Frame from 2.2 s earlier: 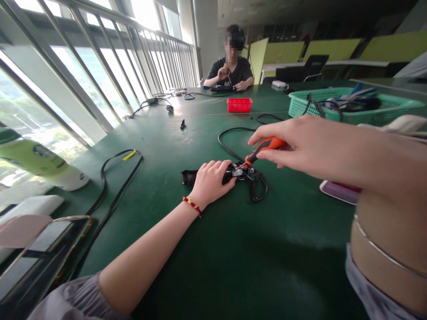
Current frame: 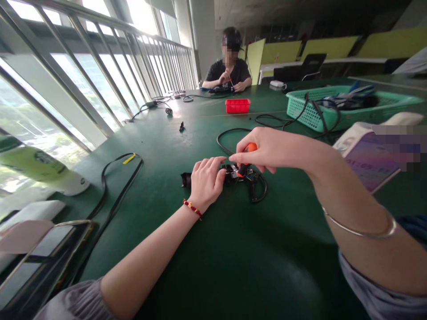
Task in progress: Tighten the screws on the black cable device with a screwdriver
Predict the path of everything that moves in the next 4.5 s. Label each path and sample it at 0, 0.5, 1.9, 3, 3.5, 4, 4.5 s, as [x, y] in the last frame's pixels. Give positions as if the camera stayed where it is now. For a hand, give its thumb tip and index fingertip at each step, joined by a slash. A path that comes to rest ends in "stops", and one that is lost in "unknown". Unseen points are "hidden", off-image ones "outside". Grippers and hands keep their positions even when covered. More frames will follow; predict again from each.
orange and black screwdriver: [246, 162] [257, 155] [249, 164] [250, 164] [247, 166] [251, 152] [253, 149]
left hand: [229, 168]/[227, 162] [225, 167]/[220, 176] stops
right hand: [234, 162]/[244, 170] [246, 150]/[254, 157] [241, 160]/[249, 167] [244, 160]/[253, 166] [238, 166]/[248, 172] [243, 141]/[249, 150] [246, 139]/[252, 150]

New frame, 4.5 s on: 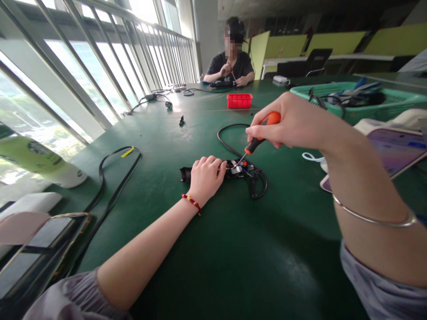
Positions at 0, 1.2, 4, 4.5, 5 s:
right hand: [248, 132]/[254, 144] [256, 141]/[249, 138] [252, 142]/[258, 154] [249, 141]/[256, 152] [245, 151]/[252, 156]

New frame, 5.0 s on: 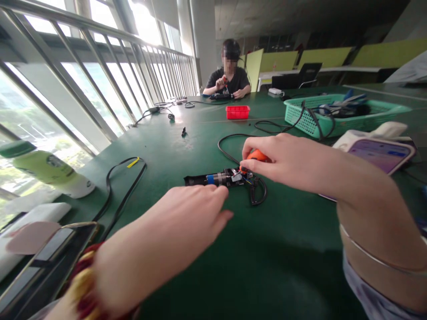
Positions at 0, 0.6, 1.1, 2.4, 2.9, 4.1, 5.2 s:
orange and black screwdriver: [250, 161] [251, 157] [253, 157] [253, 159] [257, 157] [251, 158] [251, 157]
right hand: [244, 163]/[250, 166] [247, 146]/[256, 157] [247, 143]/[256, 155] [246, 147]/[256, 158] [256, 152]/[253, 153] [249, 150]/[255, 160] [244, 153]/[251, 161]

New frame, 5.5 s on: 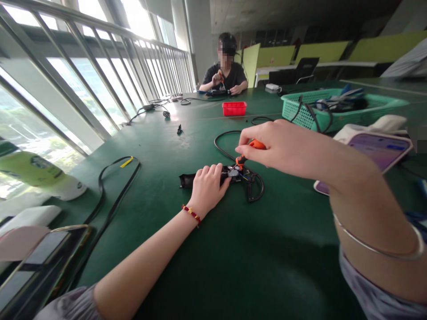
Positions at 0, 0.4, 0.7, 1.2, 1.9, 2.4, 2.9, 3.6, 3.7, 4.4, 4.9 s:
orange and black screwdriver: [246, 155] [246, 155] [246, 156] [246, 156] [264, 165] [267, 165] [268, 156] [258, 156] [250, 152] [283, 202] [282, 194]
right hand: [238, 149]/[247, 158] [238, 150]/[246, 158] [238, 151]/[247, 160] [239, 151]/[247, 160] [263, 173]/[264, 174] [266, 168]/[264, 172] [268, 157]/[264, 160] [255, 155]/[256, 159] [246, 152]/[249, 152] [291, 207]/[284, 199] [289, 201]/[284, 195]

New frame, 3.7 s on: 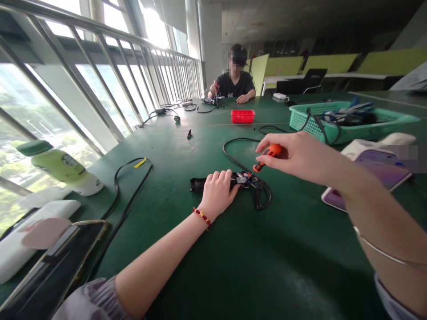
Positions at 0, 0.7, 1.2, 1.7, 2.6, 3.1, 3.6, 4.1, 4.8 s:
orange and black screwdriver: [263, 162] [293, 211] [292, 203] [294, 206] [293, 205] [294, 205] [291, 204] stops
right hand: [260, 162]/[262, 161] [301, 216]/[294, 208] [298, 210]/[294, 204] [304, 211]/[297, 205] [302, 210]/[296, 205] [302, 210]/[297, 205] [312, 205]/[296, 200] [305, 212]/[307, 197] [302, 213]/[303, 200]

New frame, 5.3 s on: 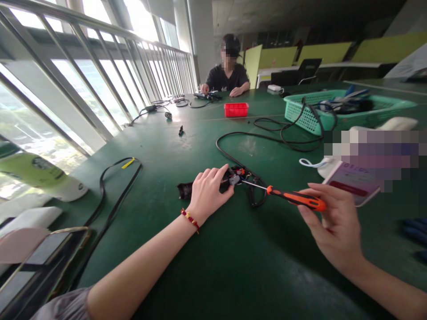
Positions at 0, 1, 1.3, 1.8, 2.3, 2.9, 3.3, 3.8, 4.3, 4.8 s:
right hand: [299, 207]/[308, 188] [295, 207]/[302, 192] [296, 206]/[302, 190] [296, 207]/[298, 191] [295, 208]/[305, 190] [292, 209]/[295, 196] [292, 210]/[297, 195] [293, 208]/[302, 189] [291, 213]/[298, 193] [304, 206]/[306, 187]

